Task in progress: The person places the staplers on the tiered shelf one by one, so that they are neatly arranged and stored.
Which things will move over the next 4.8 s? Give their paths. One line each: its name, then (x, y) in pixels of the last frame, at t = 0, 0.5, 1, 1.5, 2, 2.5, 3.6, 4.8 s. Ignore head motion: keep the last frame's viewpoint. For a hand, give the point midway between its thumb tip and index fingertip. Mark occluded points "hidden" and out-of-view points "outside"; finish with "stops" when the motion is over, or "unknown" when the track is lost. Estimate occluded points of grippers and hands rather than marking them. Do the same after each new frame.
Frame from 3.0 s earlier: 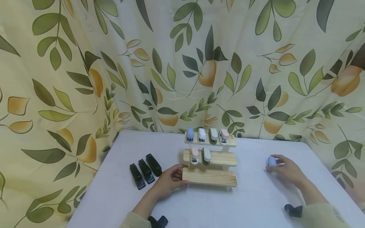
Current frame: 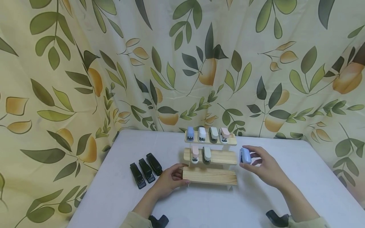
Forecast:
small blue stapler: (245, 156) (239, 156) (232, 156) (225, 156) (221, 156) stops
right hand: (247, 155) (242, 155) (234, 155) (227, 155) (224, 155) (223, 153) (226, 152) (231, 157)

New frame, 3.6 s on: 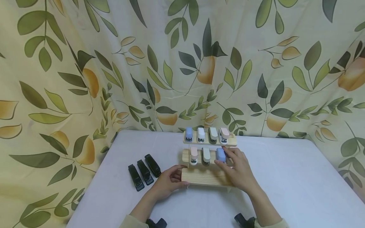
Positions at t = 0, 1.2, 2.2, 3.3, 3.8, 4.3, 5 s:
right hand: (225, 153) (231, 159) (241, 170) (238, 175) (236, 177) stops

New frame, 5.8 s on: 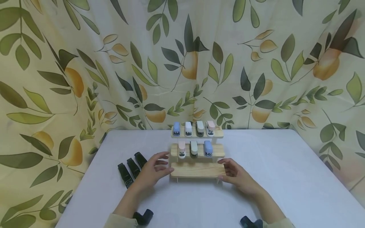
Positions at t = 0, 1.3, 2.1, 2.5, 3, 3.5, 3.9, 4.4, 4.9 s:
large black stapler: (141, 161) (141, 161) (142, 162) (143, 162) (143, 160) (147, 159) (152, 160) (159, 162) (165, 167)
left hand: (178, 160) (151, 157) (149, 160) (149, 161) (150, 159) (154, 157) (159, 158) (166, 159) (172, 164)

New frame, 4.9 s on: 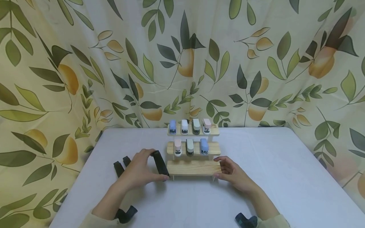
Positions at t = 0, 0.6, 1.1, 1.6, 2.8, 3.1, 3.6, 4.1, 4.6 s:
large black stapler: (161, 165) (171, 171) (182, 177) (190, 179) (200, 173) (202, 172) (204, 170) (207, 168) (209, 168)
left hand: (169, 162) (179, 169) (191, 174) (198, 175) (207, 170) (209, 170) (211, 168) (214, 168) (216, 167)

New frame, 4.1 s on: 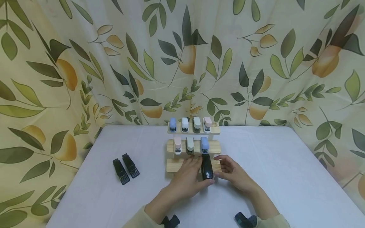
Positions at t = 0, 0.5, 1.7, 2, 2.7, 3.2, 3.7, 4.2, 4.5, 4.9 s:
left hand: (215, 167) (217, 166) (207, 171) (201, 171) (187, 170) (177, 168) (163, 163) (150, 159) (143, 158) (139, 161)

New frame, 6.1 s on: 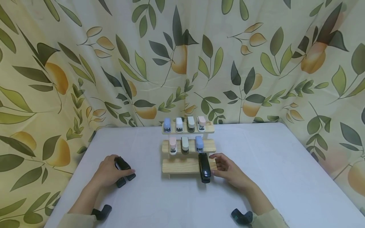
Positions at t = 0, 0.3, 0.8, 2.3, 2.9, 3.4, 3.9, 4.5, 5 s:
large black stapler: (125, 168) (125, 167) (128, 165) (149, 169) (158, 172) (167, 175) (173, 178) (180, 178) (185, 176)
left hand: (132, 163) (133, 162) (135, 161) (156, 164) unknown

